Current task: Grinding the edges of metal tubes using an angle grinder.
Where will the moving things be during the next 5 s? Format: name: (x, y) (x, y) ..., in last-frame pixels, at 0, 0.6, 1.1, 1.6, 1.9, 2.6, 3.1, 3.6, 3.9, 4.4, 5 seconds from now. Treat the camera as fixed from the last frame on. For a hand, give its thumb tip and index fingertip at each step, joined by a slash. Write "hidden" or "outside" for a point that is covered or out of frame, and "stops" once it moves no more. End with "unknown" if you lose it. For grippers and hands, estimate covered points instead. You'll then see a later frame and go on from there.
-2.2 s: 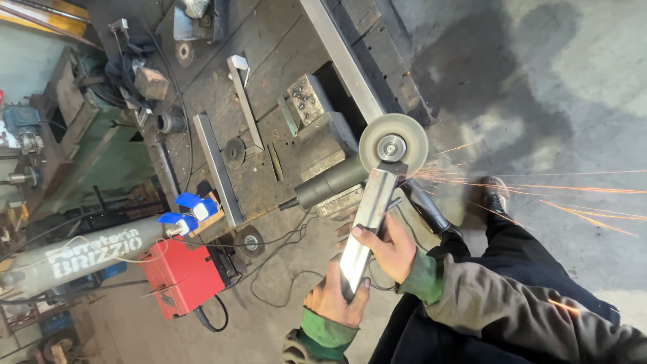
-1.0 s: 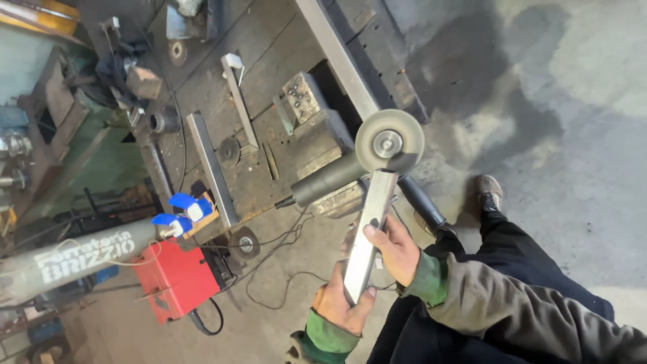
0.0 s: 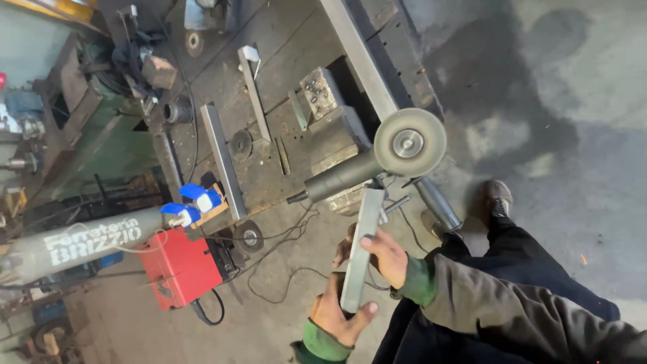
square steel tube: (361, 251) (369, 239) (359, 232) (332, 266) (303, 248) (270, 249) (298, 217) stops
left hand: (373, 307)/(351, 281) (371, 299)/(346, 276) (358, 289)/(336, 274) (331, 307)/(318, 265) (356, 323)/(338, 307) (264, 255)/(254, 237) (312, 214)/(295, 198) (320, 209)/(301, 190) (332, 205)/(311, 189) stops
right hand: (364, 243)/(350, 239) (363, 239)/(358, 234) (358, 229)/(352, 233) (325, 296)/(324, 275) (333, 249)/(331, 216) (366, 205)/(334, 215) (378, 198)/(342, 207) (379, 196)/(346, 206) (381, 195)/(348, 202) (378, 196)/(346, 202) (379, 195)/(344, 198)

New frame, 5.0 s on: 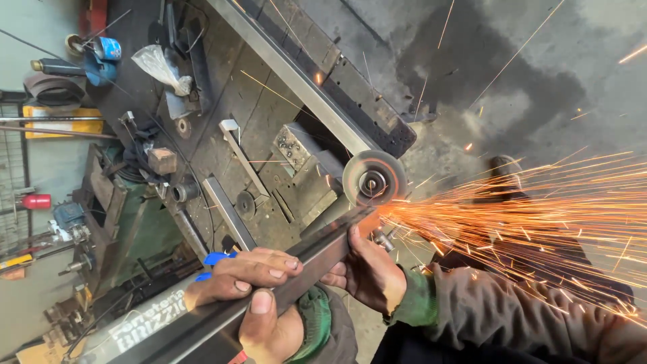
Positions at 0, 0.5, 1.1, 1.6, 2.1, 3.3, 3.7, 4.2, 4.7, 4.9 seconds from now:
square steel tube: (261, 286) (262, 286) (240, 307) (294, 308) (294, 312) (240, 321) (236, 317) stops
left hand: (259, 299)/(236, 290) (262, 294)/(237, 289) outside/(181, 345) (317, 331)/(343, 327) (302, 345)/(347, 313) (246, 355)/(205, 346) (248, 338)/(203, 327) (243, 328)/(204, 319) stops
right hand: (355, 230)/(325, 241) (355, 231)/(323, 242) (326, 241)/(306, 255) (269, 340)/(252, 302) (267, 348)/(256, 312) (357, 242)/(319, 253) (353, 236)/(318, 245) stops

